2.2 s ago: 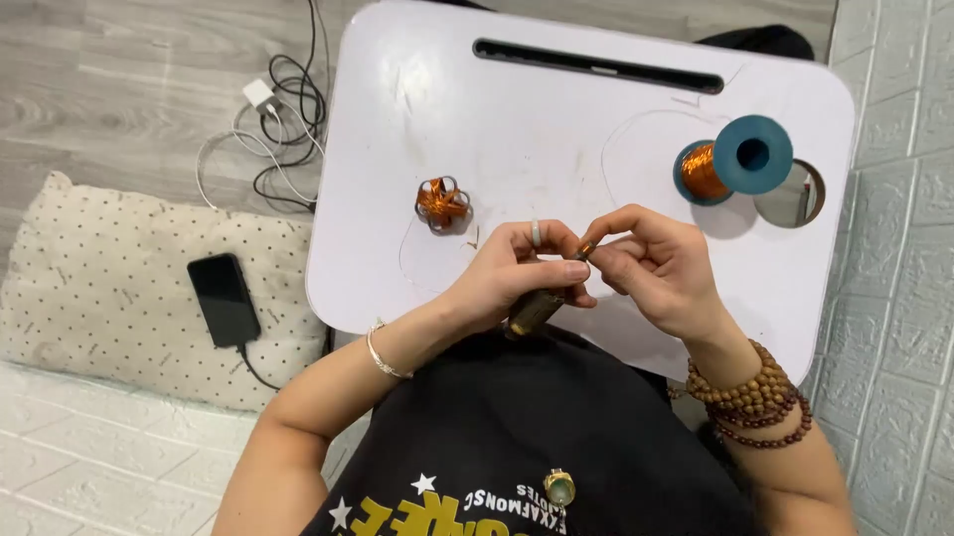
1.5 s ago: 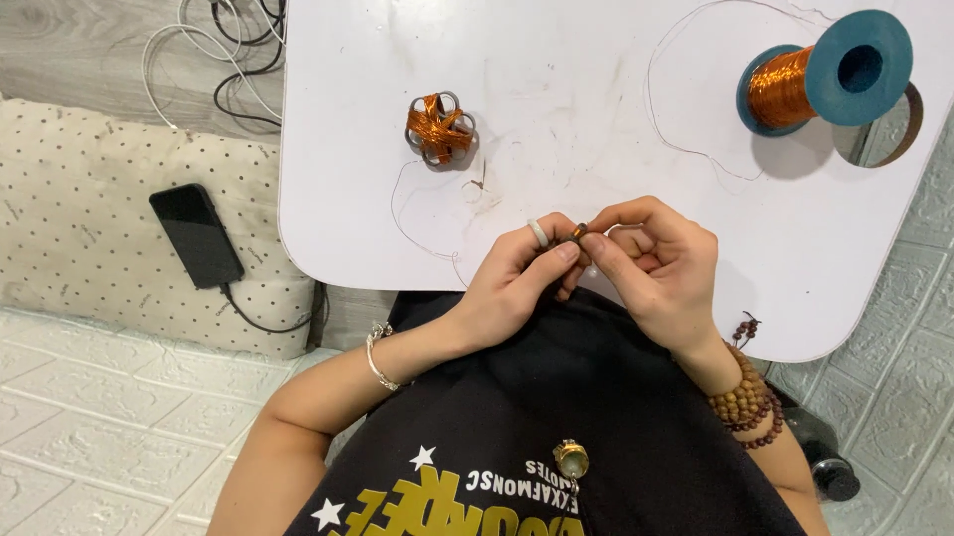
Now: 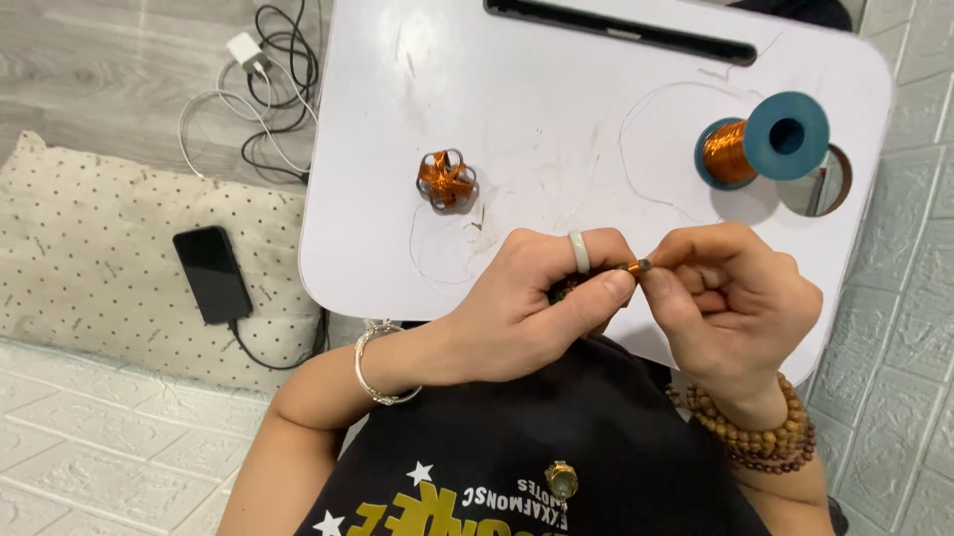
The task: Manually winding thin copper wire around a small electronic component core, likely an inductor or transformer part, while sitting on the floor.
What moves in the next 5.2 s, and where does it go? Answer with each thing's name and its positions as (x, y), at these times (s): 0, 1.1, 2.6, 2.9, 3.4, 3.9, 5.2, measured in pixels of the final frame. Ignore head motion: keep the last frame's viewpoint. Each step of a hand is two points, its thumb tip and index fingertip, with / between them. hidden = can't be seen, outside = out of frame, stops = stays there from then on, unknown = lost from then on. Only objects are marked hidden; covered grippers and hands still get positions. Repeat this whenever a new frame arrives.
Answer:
dark tapered core with copper-wound tip: (596, 278) (745, 392) (708, 387) (710, 403) (736, 423) (731, 418) (741, 444)
left hand: (620, 283)/(623, 310) (872, 519)/(881, 482) (774, 459)/(826, 449) (787, 503)/(842, 499) outside/(845, 535) outside outside
right hand: (653, 268)/(661, 258) (873, 351)/(924, 352) (782, 360)/(793, 349) (791, 368)/(803, 352) (854, 395)/(875, 389) (833, 373)/(890, 386) (854, 407)/(911, 406)

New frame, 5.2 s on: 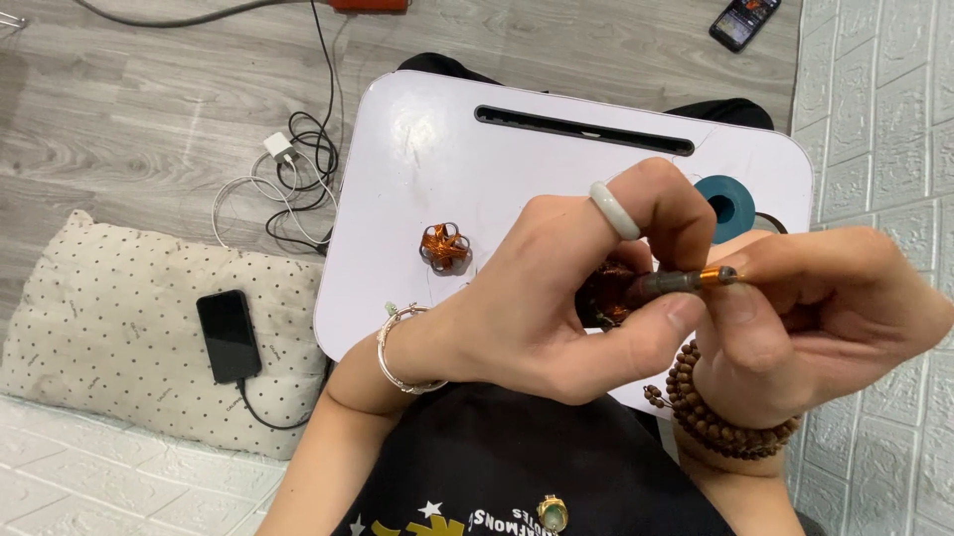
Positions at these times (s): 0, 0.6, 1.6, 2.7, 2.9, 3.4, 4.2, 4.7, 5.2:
dark tapered core with copper-wound tip: (645, 287) (652, 268) (622, 276) (635, 248) (642, 247) (640, 274) (628, 245) (624, 216) (641, 208)
left hand: (668, 323)/(690, 273) (689, 283)/(706, 256) (655, 304)/(662, 281) (688, 281)/(710, 236) (688, 279)/(722, 233) (675, 295)/(755, 233) (664, 282)/(733, 135) (671, 232)/(685, 160) (675, 230)/(691, 208)
right hand: (731, 283)/(760, 270) (737, 250)/(766, 259) (693, 260)/(726, 269) (707, 238)/(745, 245) (711, 239)/(753, 244) (707, 244)/(751, 257) (693, 241)/(698, 210) (675, 206)/(678, 189) (701, 198)/(718, 178)

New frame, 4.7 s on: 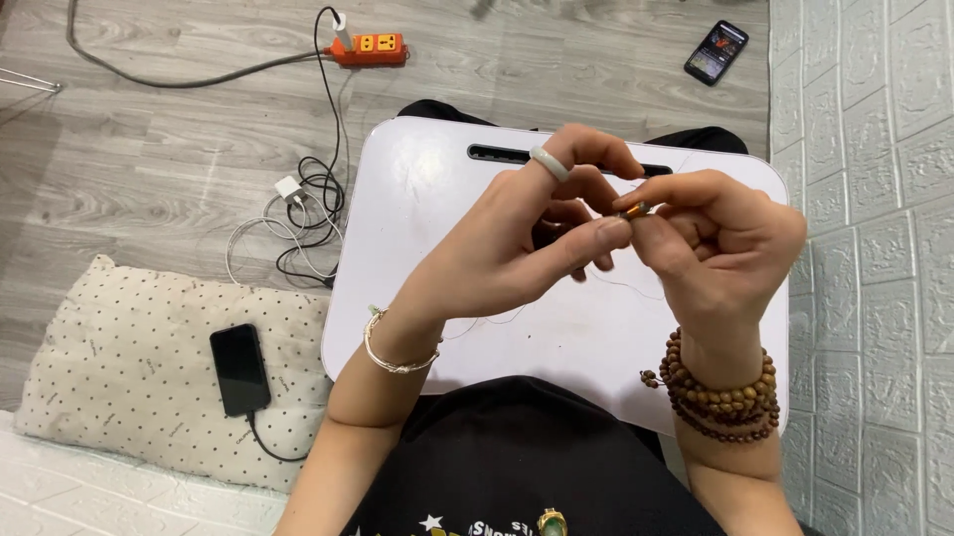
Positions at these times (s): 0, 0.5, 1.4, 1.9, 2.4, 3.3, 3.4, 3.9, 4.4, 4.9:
dark tapered core with copper-wound tip: (589, 225) (602, 217) (599, 264) (589, 262) (576, 273) (580, 275) (581, 275) (586, 279) (598, 251) (579, 266)
left hand: (623, 233)/(630, 171) (626, 232)/(639, 213) (635, 283)/(639, 244) (616, 276)/(624, 251) (591, 303)/(604, 283) (598, 300)/(615, 289) (601, 297)/(612, 287) (625, 312)/(621, 258) (639, 274)/(640, 235) (604, 286)/(629, 260)
right hand: (638, 215)/(638, 200) (659, 206)/(671, 188) (663, 261)/(690, 252) (648, 255)/(671, 251) (636, 276)/(659, 261) (641, 278)/(663, 263) (638, 270)/(667, 261) (640, 265)/(662, 262) (659, 252)/(684, 245) (644, 263)/(665, 260)

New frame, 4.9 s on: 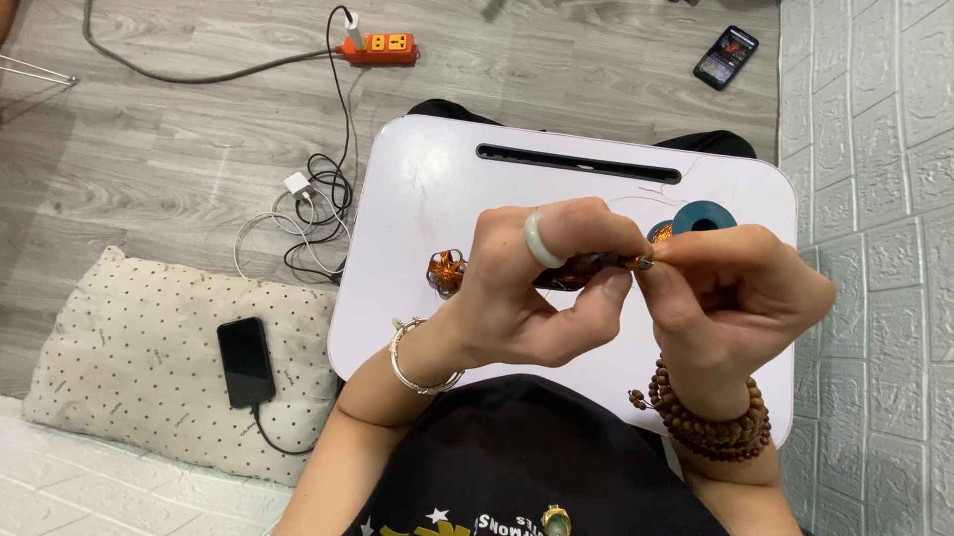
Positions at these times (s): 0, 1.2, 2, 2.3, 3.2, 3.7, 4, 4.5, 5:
dark tapered core with copper-wound tip: (589, 266) (589, 278) (586, 278) (590, 274) (602, 279) (643, 263) (620, 281) (613, 259) (611, 261)
left hand: (613, 287)/(639, 261) (617, 288)/(634, 271) (630, 289)/(623, 274) (630, 284)/(628, 269) (641, 307)/(656, 278) (651, 267)/(688, 237) (643, 287)/(693, 235) (655, 286)/(668, 192) (651, 288)/(667, 229)
right hand: (654, 266)/(676, 262) (644, 273)/(664, 265) (653, 267)/(667, 246) (638, 279)/(663, 260) (670, 277)/(702, 268) (688, 248)/(720, 254) (679, 266)/(707, 264) (685, 254)/(716, 252) (683, 256)/(714, 257)

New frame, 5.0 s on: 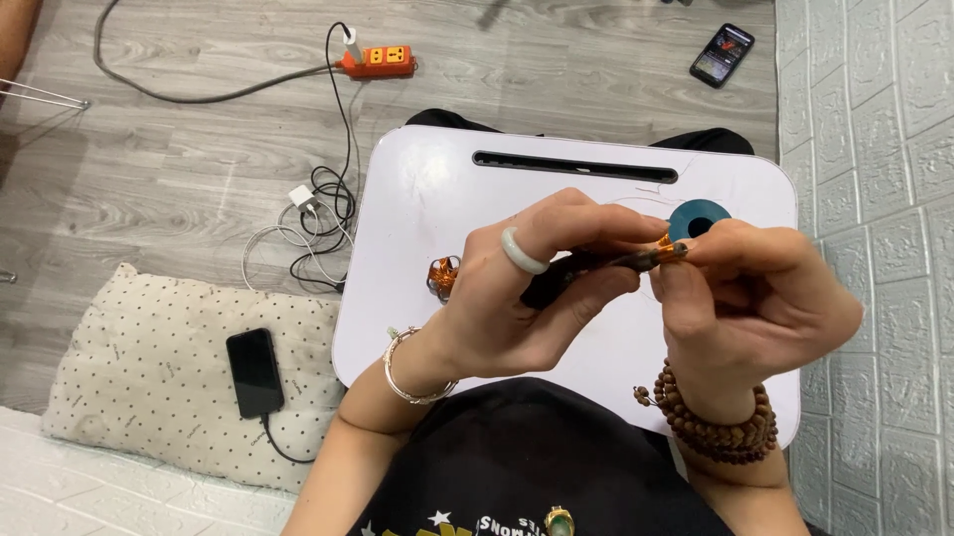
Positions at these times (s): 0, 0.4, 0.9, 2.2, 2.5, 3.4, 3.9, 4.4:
dark tapered core with copper-wound tip: (599, 262) (600, 270) (604, 265) (592, 291) (595, 279) (590, 281) (592, 273) (612, 260)
left hand: (638, 287)/(647, 229) (627, 292)/(644, 232) (621, 282)/(631, 227) (636, 319)/(624, 285) (632, 311)/(640, 270) (632, 308)/(621, 265) (629, 302)/(633, 269) (612, 265)/(638, 255)
right hand: (673, 255)/(704, 254) (670, 262)/(696, 260) (664, 255)/(665, 234) (662, 277)/(691, 262) (665, 278)/(694, 264) (658, 270)/(682, 263) (661, 272)/(691, 262) (651, 258)/(683, 249)

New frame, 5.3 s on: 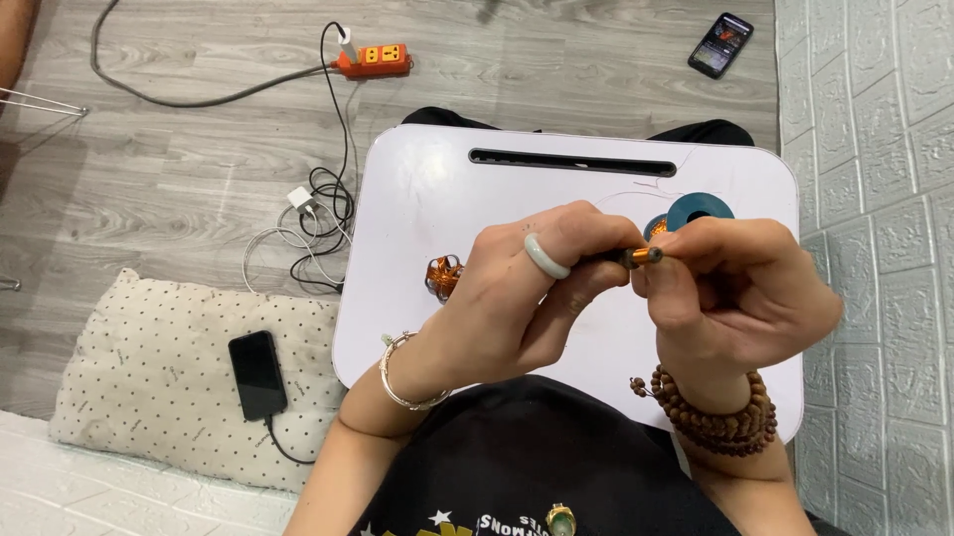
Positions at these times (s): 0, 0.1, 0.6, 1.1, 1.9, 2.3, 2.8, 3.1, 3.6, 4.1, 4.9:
dark tapered core with copper-wound tip: (608, 258) (607, 263) (579, 284) (574, 294) (580, 289) (584, 271) (597, 254) (583, 277) (582, 275) (566, 278) (564, 283)
left hand: (626, 273)/(634, 250) (617, 266)/(631, 254) (612, 297)/(611, 263) (585, 311)/(600, 301) (608, 308)/(609, 267) (616, 296)/(620, 260) (618, 276)/(625, 242) (613, 289)/(618, 238) (620, 295)/(621, 254) (592, 303)/(607, 276) (589, 308)/(599, 282)
right hand: (659, 252)/(686, 241) (652, 255)/(680, 245) (644, 266)/(667, 252) (624, 280)/(649, 262) (643, 270)/(665, 256) (645, 273)/(672, 259) (658, 256)/(683, 246) (647, 258)/(674, 247) (651, 259)/(676, 251) (631, 276)/(653, 262) (633, 275)/(654, 264)

